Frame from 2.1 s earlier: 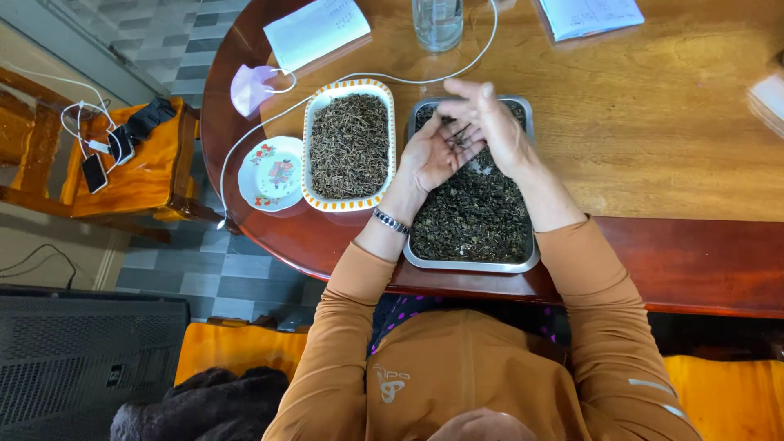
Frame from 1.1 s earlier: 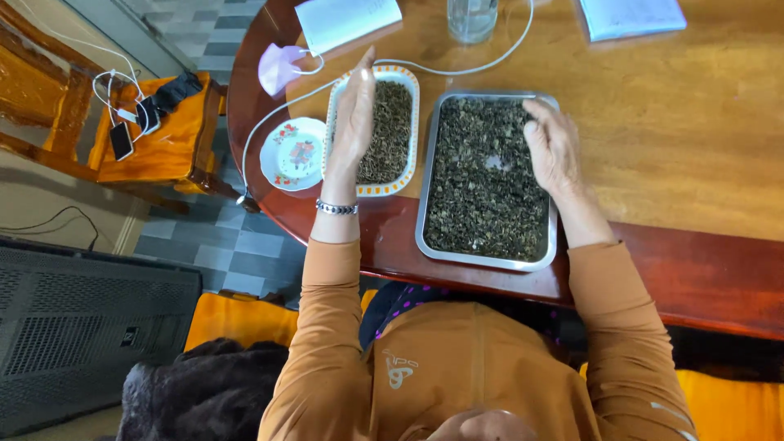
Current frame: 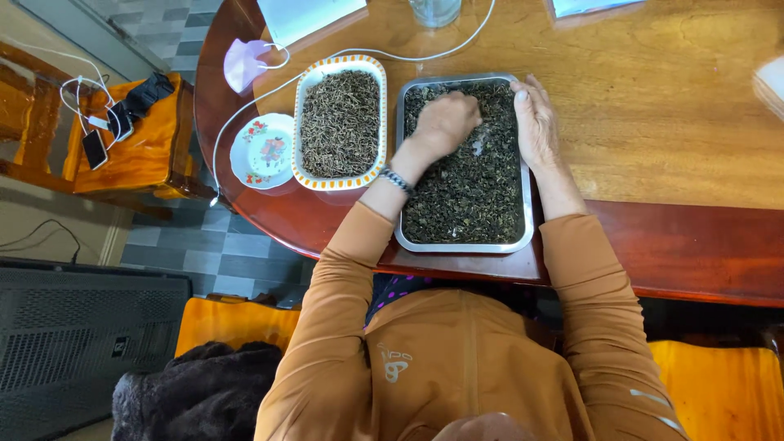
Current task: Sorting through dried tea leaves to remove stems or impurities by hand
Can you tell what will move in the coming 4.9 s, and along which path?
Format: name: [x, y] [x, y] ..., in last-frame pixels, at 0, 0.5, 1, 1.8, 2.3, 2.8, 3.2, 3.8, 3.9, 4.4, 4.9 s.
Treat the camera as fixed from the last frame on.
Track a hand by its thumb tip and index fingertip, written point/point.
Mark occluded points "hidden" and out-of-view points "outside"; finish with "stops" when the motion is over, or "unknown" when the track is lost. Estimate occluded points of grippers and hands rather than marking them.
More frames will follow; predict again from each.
left hand: [479, 114]/[470, 119] [461, 111]/[461, 108] [456, 112]/[455, 111] [443, 98]/[448, 101] [441, 102]/[444, 102] [429, 85]/[433, 90] [426, 82]/[433, 87] [450, 97]/[453, 93] [453, 104]/[455, 97] [446, 109]/[448, 102] [446, 110]/[449, 103]
right hand: [522, 93]/[510, 85] [525, 93]/[512, 85] [515, 95]/[512, 87] [483, 136]/[485, 132] [493, 117]/[493, 118] [488, 120]/[484, 124] [466, 118]/[467, 116] [485, 109]/[479, 105] [486, 112]/[481, 106] [469, 135]/[463, 133] [467, 130]/[468, 130]

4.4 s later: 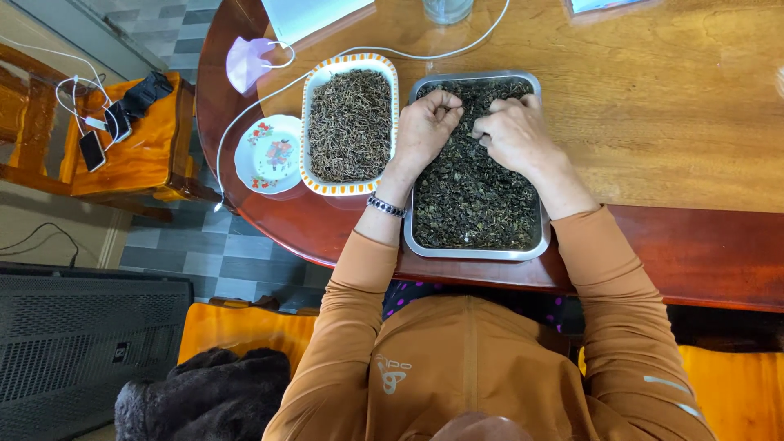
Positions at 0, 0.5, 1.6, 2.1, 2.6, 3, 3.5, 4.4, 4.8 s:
left hand: [459, 112]/[460, 105] [459, 114]/[462, 107] [438, 79]/[432, 95] [437, 79]/[433, 88] [441, 87]/[446, 78] [471, 142]/[472, 140] [466, 148]/[468, 149] [456, 104]/[460, 102] [440, 113]/[438, 98]
right hand: [482, 139]/[476, 137] [479, 134]/[481, 134] [471, 157]/[469, 153] [495, 121]/[491, 123] [488, 132]/[487, 136] [495, 116]/[492, 111] [497, 119]/[489, 123] [492, 122]/[487, 125] [509, 118]/[495, 124]

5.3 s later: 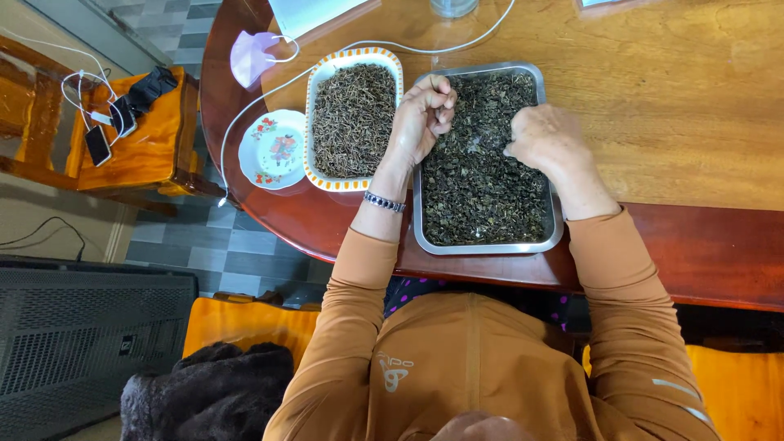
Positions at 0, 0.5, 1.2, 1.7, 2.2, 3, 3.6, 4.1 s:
small bunch of tea stems: hidden hidden hidden hidden hidden [445, 128] [401, 94] hidden
left hand: [447, 105]/[444, 91] [448, 105]/[447, 93] [445, 104]/[445, 91] [444, 102]/[444, 89] [449, 103]/[449, 91] [441, 86]/[467, 98] [379, 71]/[401, 59] [324, 65]/[345, 55]
right hand: [504, 153]/[525, 143] [503, 124]/[502, 128] [506, 142]/[498, 143] [512, 146]/[510, 146] [504, 125]/[496, 126] [456, 96]/[441, 103] [459, 180]/[457, 170] [448, 152]/[440, 143]

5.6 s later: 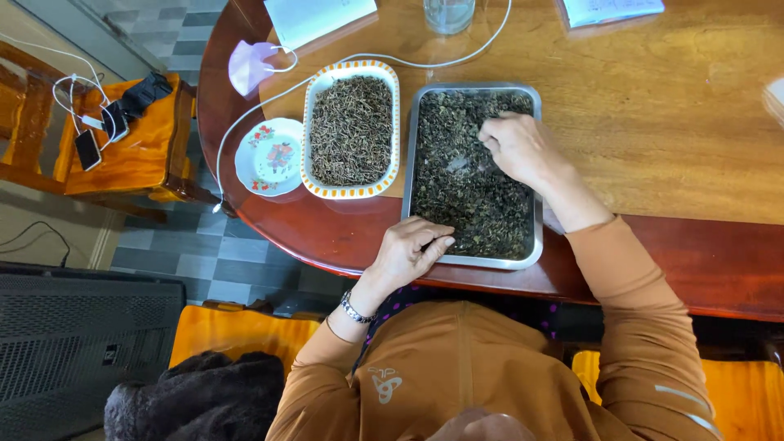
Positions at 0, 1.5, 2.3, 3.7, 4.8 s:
small bunch of tea stems: hidden hidden [417, 134] [433, 143] hidden
left hand: [450, 237]/[451, 237] [468, 124]/[470, 118] [408, 105]/[414, 112] [419, 104]/[454, 108] [454, 121]/[458, 111]
right hand: [487, 139]/[484, 142] [471, 120]/[471, 122] [481, 133]/[476, 134] [452, 114]/[455, 112] [472, 127]/[470, 128]

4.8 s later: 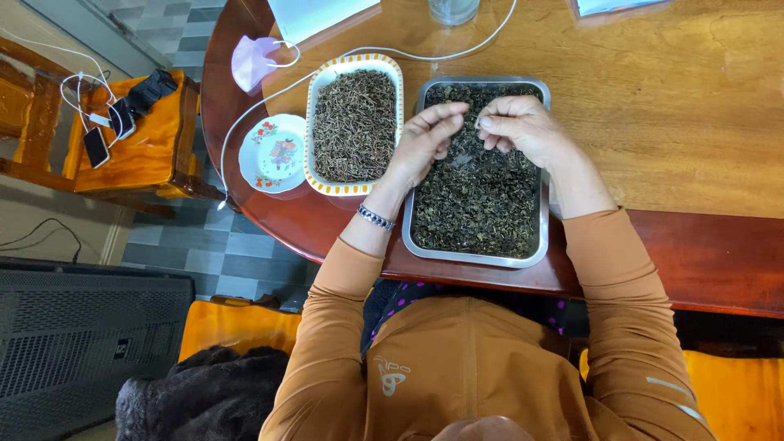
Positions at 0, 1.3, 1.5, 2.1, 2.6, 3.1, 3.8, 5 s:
left hand: [462, 115]/[466, 105] [450, 110]/[450, 108] [456, 111]/[458, 106] [466, 121]/[465, 112] [437, 96]/[433, 98] [442, 100]/[438, 103] [441, 100]/[438, 102] [463, 122]/[460, 118]
right hand: [481, 121]/[478, 123] [483, 124]/[479, 120] [476, 127]/[473, 123] [475, 114]/[473, 114] [448, 135]/[444, 134] [475, 129]/[469, 127] [461, 137]/[456, 130] [475, 120]/[467, 115]

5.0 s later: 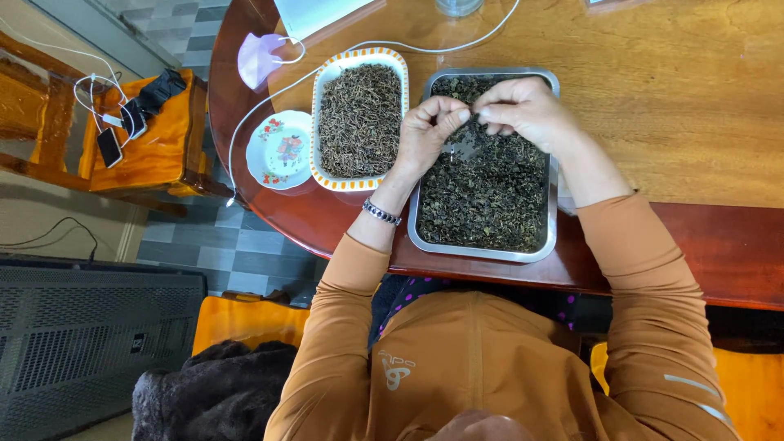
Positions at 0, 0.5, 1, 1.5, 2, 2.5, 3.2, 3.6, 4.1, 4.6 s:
small bunch of tea stems: hidden [426, 125] [423, 121] [424, 121] [424, 122] [424, 121] [425, 124] [427, 126] [456, 144] [447, 135]
left hand: [469, 115]/[465, 111] [430, 90]/[431, 94] [429, 96]/[427, 86] [430, 96]/[428, 86] [430, 96]/[430, 86] [431, 95]/[431, 85] [432, 97]/[433, 86] [435, 98]/[436, 91] [467, 108]/[486, 111] [447, 98]/[470, 99]
right hand: [481, 113]/[473, 109] [493, 121]/[477, 125] [506, 129]/[495, 131] [553, 152]/[530, 156] [554, 132]/[512, 126] [558, 148]/[521, 154] [510, 136]/[515, 132] [517, 125]/[518, 125] [504, 110]/[503, 110] [518, 113]/[515, 108]

